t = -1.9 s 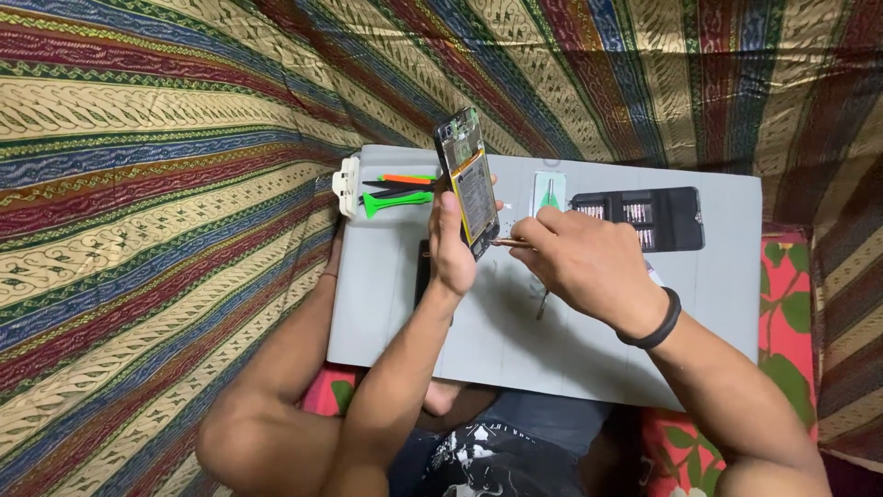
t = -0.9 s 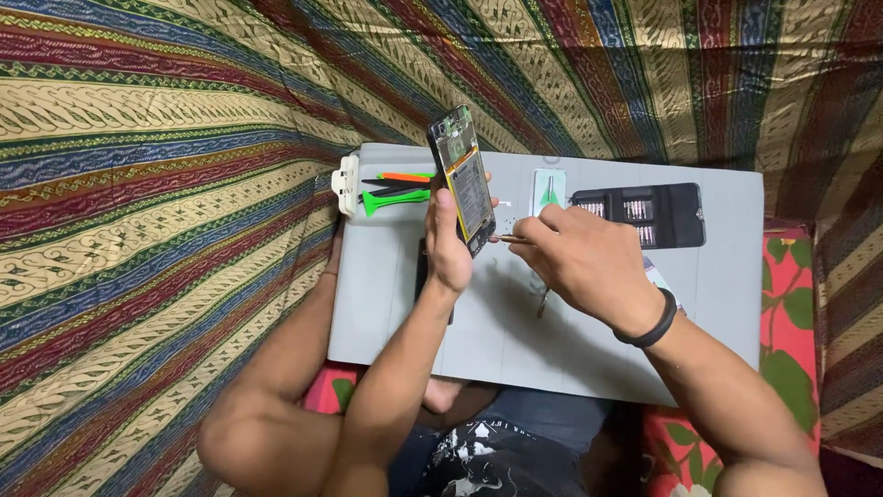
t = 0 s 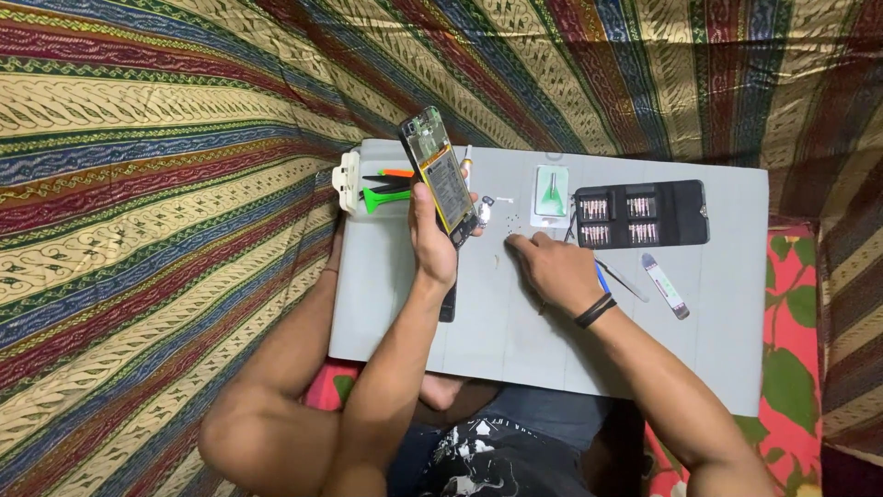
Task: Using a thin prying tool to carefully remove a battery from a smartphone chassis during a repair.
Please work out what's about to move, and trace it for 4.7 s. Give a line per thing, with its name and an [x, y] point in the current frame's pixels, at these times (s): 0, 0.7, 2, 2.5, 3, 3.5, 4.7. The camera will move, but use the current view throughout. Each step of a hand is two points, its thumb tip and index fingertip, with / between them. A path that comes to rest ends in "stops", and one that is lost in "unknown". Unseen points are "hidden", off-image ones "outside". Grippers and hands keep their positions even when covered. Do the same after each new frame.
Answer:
opened smartphone with exposed battery: [440, 178] [445, 179] [467, 189] stops
copper precision screwdriver: hidden [541, 235] [532, 251] [518, 248] [516, 246] [512, 242] [514, 238]
left hand: [416, 183]/[438, 158] [411, 179]/[453, 160] [437, 198]/[479, 172] [439, 202]/[468, 170] [435, 198]/[467, 170] stops
right hand: [530, 254]/[513, 240] [544, 244]/[546, 227] [539, 252]/[540, 248] [526, 248]/[535, 250] [524, 237]/[545, 250] [529, 241]/[545, 242] [529, 239]/[533, 237]

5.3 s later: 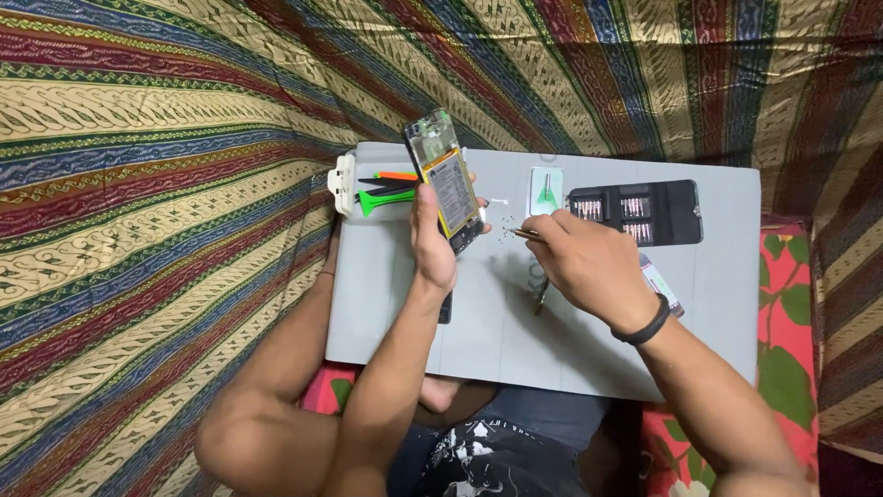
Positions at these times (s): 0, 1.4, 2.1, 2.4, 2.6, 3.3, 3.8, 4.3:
opened smartphone with exposed battery: [444, 181] [454, 191] [472, 197] [470, 198] [469, 197] [466, 190] [454, 193] [452, 218]
copper precision screwdriver: [530, 235] [570, 221] [561, 282] [553, 280] [551, 280] [514, 287] [560, 246] [578, 259]
left hand: [418, 183]/[448, 162] [405, 179]/[471, 172] [415, 189]/[493, 176] [413, 191]/[486, 174] [416, 190]/[487, 174] [412, 189]/[480, 167] [404, 189]/[468, 168] [413, 209]/[465, 199]
right hand: [535, 242]/[535, 229] [564, 227]/[570, 213] [569, 286]/[567, 270] [564, 281]/[558, 271] [562, 281]/[557, 269] [524, 286]/[515, 275] [567, 252]/[566, 241] [584, 271]/[594, 272]

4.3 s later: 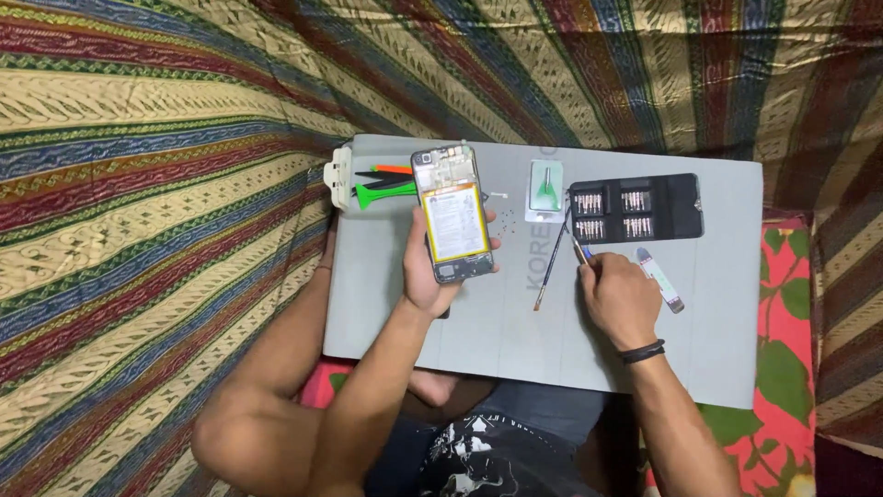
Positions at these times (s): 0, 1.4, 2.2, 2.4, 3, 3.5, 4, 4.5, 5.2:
opened smartphone with exposed battery: [453, 214] [459, 234] [469, 219] [475, 219] [476, 216] [484, 226] [470, 248] [471, 281] [465, 283]
copper precision screwdriver: [581, 255] [567, 277] stops
blue plastic pry tool: [588, 254] [588, 254] [595, 277] [591, 275] [608, 268] [721, 328] [550, 328] [524, 375] [494, 366]
left hand: [412, 205]/[466, 194] [420, 223]/[466, 211] [417, 215]/[484, 197] [423, 217]/[493, 197] [425, 209]/[495, 192] [435, 226]/[502, 193] [430, 234]/[485, 229] [456, 276]/[454, 267] [450, 298]/[436, 272]
right hand: [587, 268]/[596, 269] [596, 275]/[605, 269] [604, 288]/[610, 285] [603, 287]/[608, 285] [617, 252]/[637, 224] [644, 264]/[652, 250] [517, 262]/[515, 241] [492, 311]/[499, 287] [488, 305]/[491, 284]

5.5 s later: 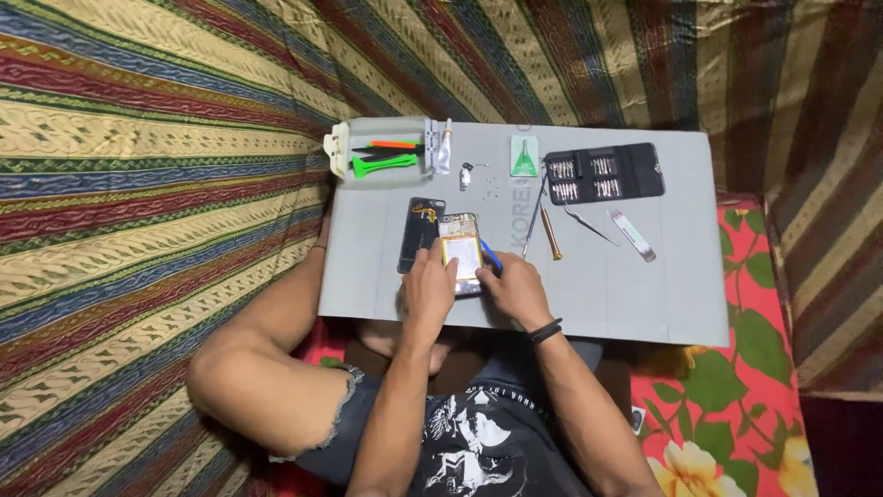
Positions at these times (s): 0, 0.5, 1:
left hand: [453, 261]/[437, 243] [457, 263]/[438, 243] [457, 252]/[451, 257]
right hand: [482, 273]/[486, 259] [508, 257]/[505, 247] [506, 272]/[506, 252]

